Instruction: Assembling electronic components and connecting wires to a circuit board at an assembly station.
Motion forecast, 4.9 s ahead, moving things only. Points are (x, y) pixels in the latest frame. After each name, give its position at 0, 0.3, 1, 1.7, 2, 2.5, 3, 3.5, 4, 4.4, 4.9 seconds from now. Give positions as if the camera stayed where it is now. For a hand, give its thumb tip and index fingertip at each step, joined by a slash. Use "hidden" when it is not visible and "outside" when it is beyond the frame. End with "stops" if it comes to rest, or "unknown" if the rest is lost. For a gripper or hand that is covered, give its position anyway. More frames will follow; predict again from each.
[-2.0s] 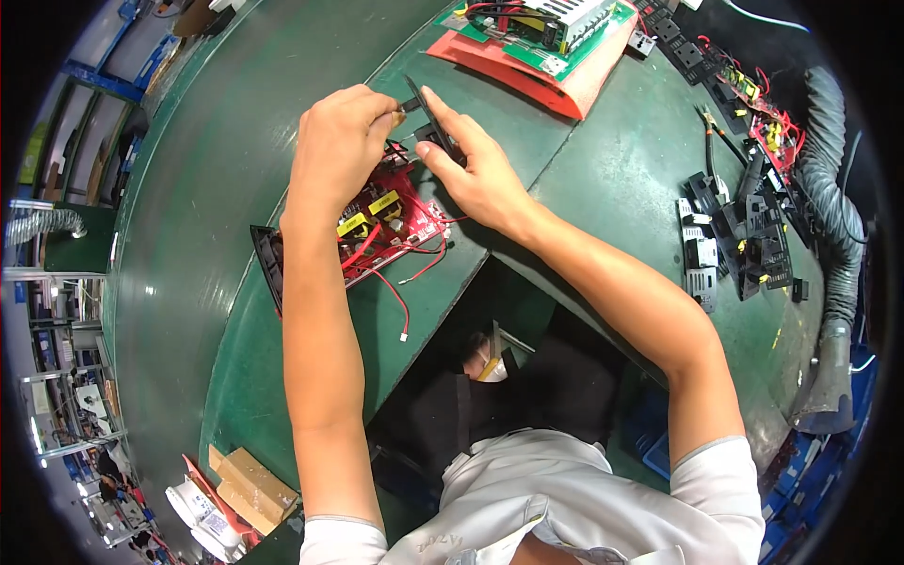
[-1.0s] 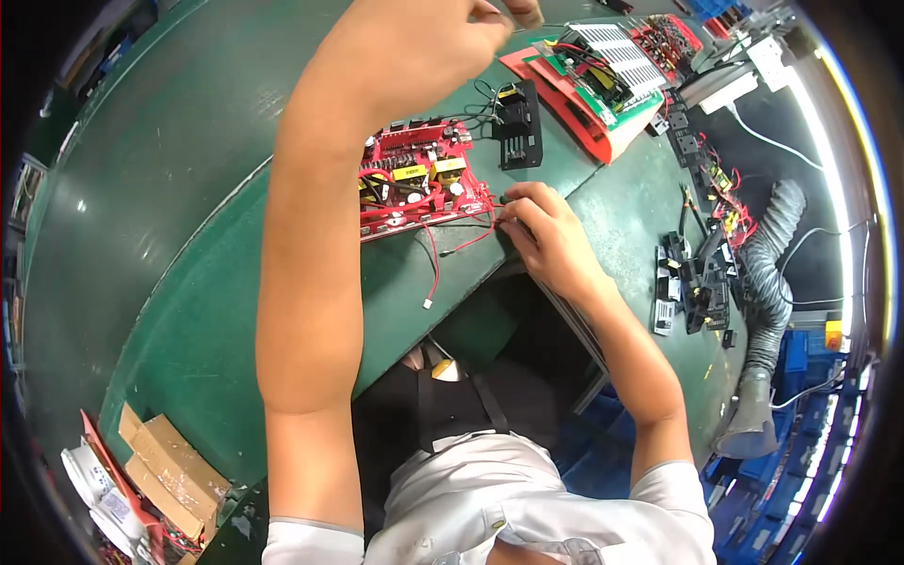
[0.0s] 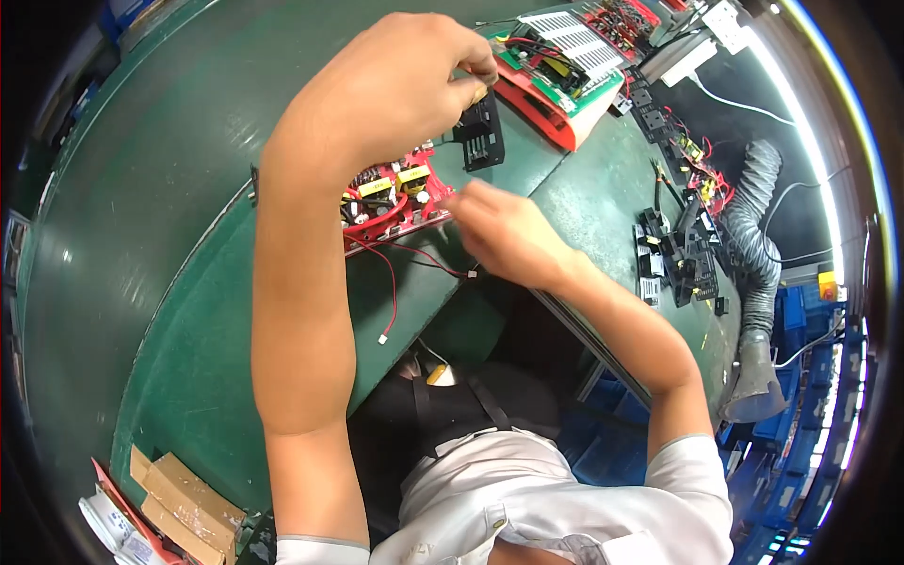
black plastic end panel: (480, 134) (480, 134) (480, 134) (480, 134) (480, 134) (480, 134) (480, 134) (488, 97) (489, 96) (500, 94) (498, 97)
left hand: (457, 84)/(475, 70) (456, 155)/(482, 123) (469, 193)/(476, 184) (489, 176)/(486, 167) (494, 175)/(492, 166) (498, 178)/(497, 162) (508, 160)/(502, 149) (448, 137)/(445, 125) (436, 143)/(439, 133) (436, 142)/(438, 132) (443, 147)/(443, 139)
right hand: (471, 225)/(446, 204) (495, 162)/(484, 154) (499, 162)/(496, 162) (519, 158)/(513, 165) (529, 161)/(513, 177) (518, 178)/(516, 183) (521, 159)/(513, 167) (461, 144)/(473, 110) (464, 139)/(464, 112) (470, 138)/(473, 108) (466, 152)/(472, 114)

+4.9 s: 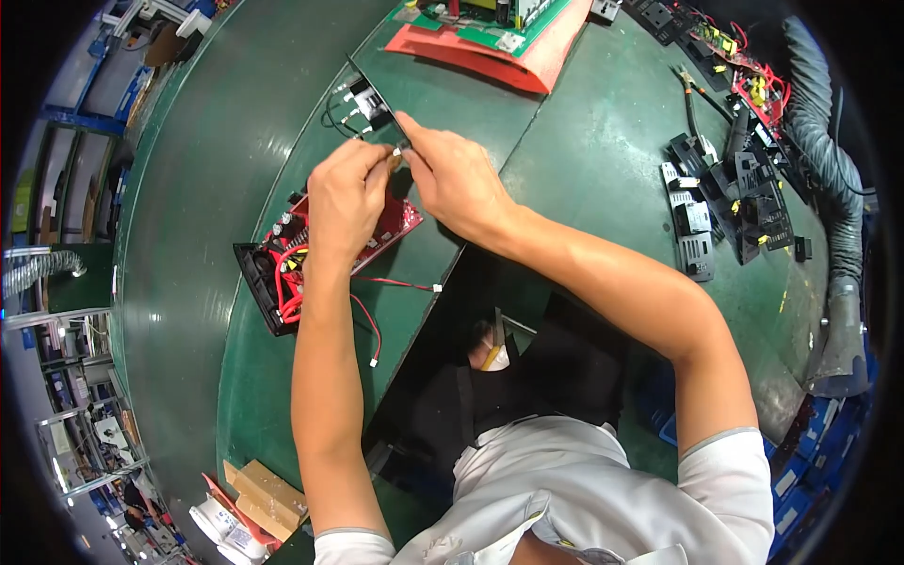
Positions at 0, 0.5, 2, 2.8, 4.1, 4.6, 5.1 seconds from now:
black plastic end panel: (376, 102) (403, 113) (401, 107) (399, 104) (407, 102) (369, 100) (369, 99)
left hand: (387, 157)/(386, 148) (368, 172)/(340, 85) (378, 154)/(381, 140) (381, 158)/(387, 139) (371, 159)/(374, 140) (381, 159)/(379, 144) (380, 158)/(378, 145)
right hand: (409, 153)/(397, 111) (408, 148)/(413, 92) (403, 142)/(414, 129) (404, 150)/(409, 140) (418, 143)/(423, 108) (412, 146)/(399, 110) (410, 148)/(394, 108)

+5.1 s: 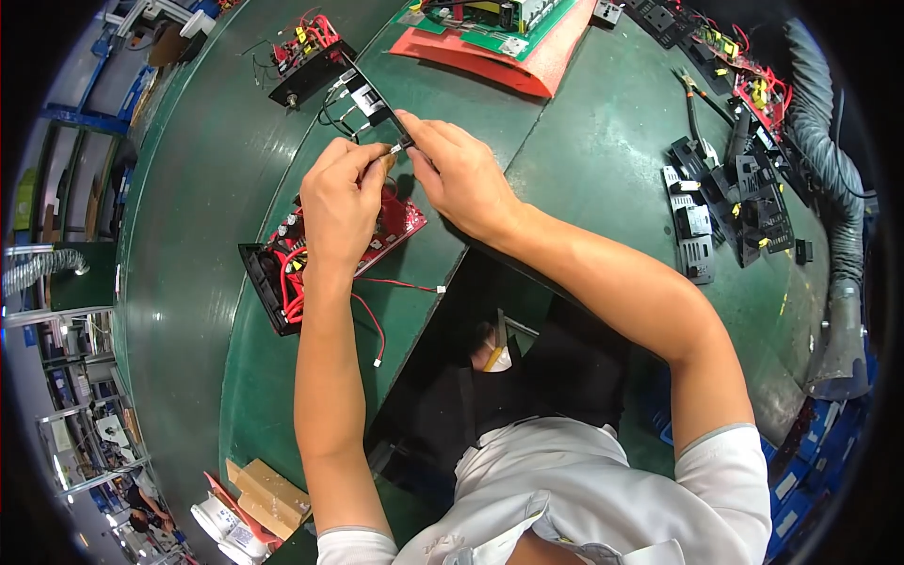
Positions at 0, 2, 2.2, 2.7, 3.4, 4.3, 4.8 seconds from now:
red circuit board with wires: (362, 251) (312, 239) (168, 222) (194, 291) (183, 392) stops
black plastic end panel: (374, 102) (390, 124) (168, 96) (154, 349) stops
red circuit board with wires: (308, 59) (308, 59) (308, 59) (308, 59) (222, 169) (340, 247) (325, 266)
left hand: (386, 160)/(384, 147) (267, 261)/(253, 231) (171, 274)/(164, 258) (183, 323)/(175, 325) (240, 172)/(208, 208) (265, 273)/(244, 236) (176, 197)/(162, 157)
right hand: (415, 151)/(400, 111) (435, 141)/(440, 114) (430, 145)/(429, 119) (418, 153)/(417, 132) (423, 149)/(420, 127) (482, 203)/(480, 154) (668, 231)/(692, 202)

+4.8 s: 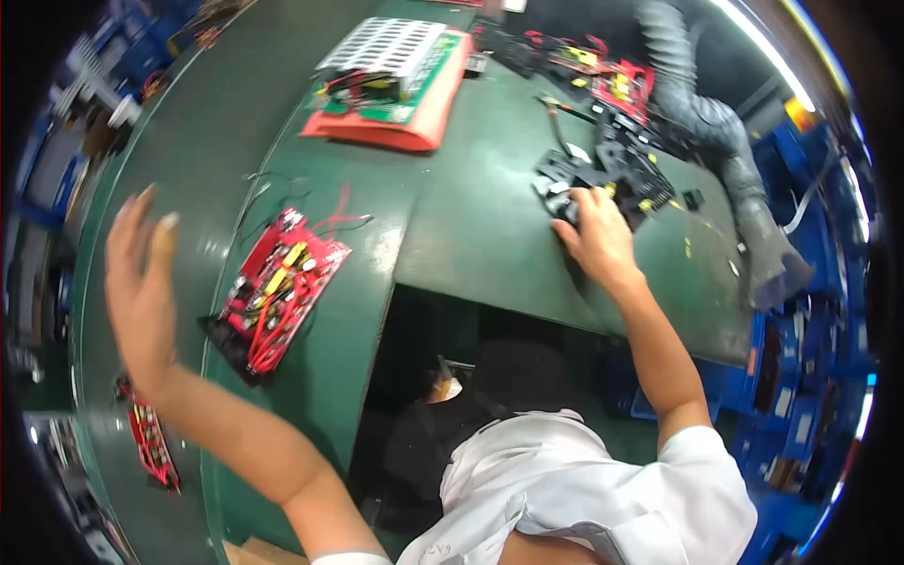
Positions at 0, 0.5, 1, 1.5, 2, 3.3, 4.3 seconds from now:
red circuit board with wires: (278, 294) (278, 294) (289, 286) (281, 302) (276, 314) (286, 294) (286, 294)
black plastic end panel: (565, 205) (539, 166) (363, 171) (356, 184) (344, 177) (319, 170) (317, 182)
left hand: (168, 218)/(154, 189) (232, 253)/(209, 232) (241, 328)/(207, 297) (227, 330)/(186, 302) (224, 348)/(195, 323) (285, 205)/(284, 193) (293, 203)/(292, 199)
right hand: (561, 225)/(576, 195) (562, 147)/(525, 137) (364, 126)/(352, 137) (343, 159)/(340, 154) (339, 156)/(327, 151) (318, 188)/(313, 160) (310, 202)/(316, 169)

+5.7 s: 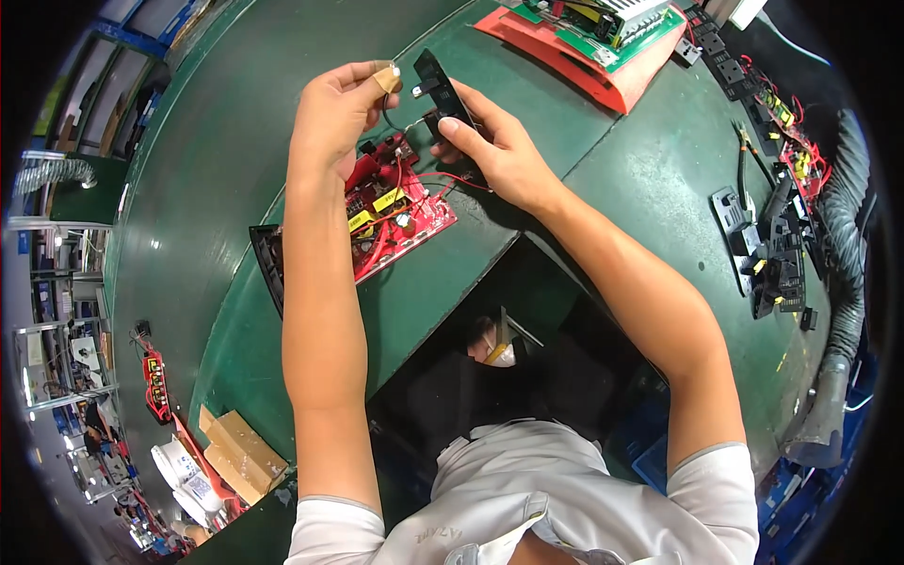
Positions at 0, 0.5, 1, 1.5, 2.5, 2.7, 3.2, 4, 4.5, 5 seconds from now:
black plastic end panel: (445, 102) (448, 101) (448, 104) (457, 91) (431, 95) (434, 101) (434, 96) (431, 96) (417, 102) (412, 104)
left hand: (391, 70)/(398, 66) (403, 100)/(406, 99) (410, 100)/(409, 107) (396, 79)/(392, 77) (394, 145)/(394, 132) (404, 149)/(405, 136) (404, 146)/(407, 135) (378, 178)/(369, 131) (327, 137)/(328, 117) (344, 122)/(359, 106)
right hand: (441, 121)/(436, 84) (445, 116)/(436, 82) (441, 123)/(433, 86) (447, 110)/(439, 85) (435, 107)/(420, 93) (436, 115)/(423, 98) (431, 125)/(430, 85) (427, 129)/(423, 89) (419, 133)/(418, 94) (418, 132)/(417, 99)

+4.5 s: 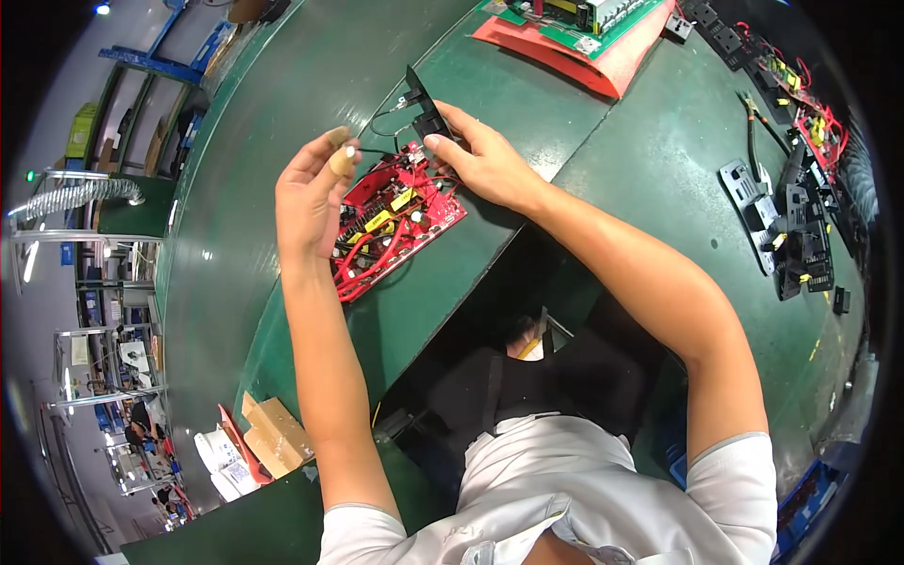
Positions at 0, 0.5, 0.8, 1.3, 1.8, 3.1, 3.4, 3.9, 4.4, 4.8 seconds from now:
black plastic end panel: (427, 113) (422, 115) (426, 116) (431, 111) (434, 110) (432, 109) (451, 113) (427, 116) (414, 109) (414, 109)
left hand: (345, 151)/(346, 134) (358, 137)/(371, 123) (372, 151)/(388, 136) (393, 113)/(381, 101) (392, 106)/(383, 96) (397, 118)/(389, 105) (384, 140)/(380, 103) (365, 147)/(378, 123) (449, 175)/(465, 133) (468, 173)/(472, 140)
right hand: (426, 140)/(426, 106) (425, 140)/(426, 111) (425, 140)/(425, 112) (427, 139)/(433, 111) (427, 140)/(434, 92) (427, 137)/(426, 84) (452, 130)/(446, 78) (490, 184)/(483, 166) (467, 171)/(466, 156) (480, 145)/(477, 135)

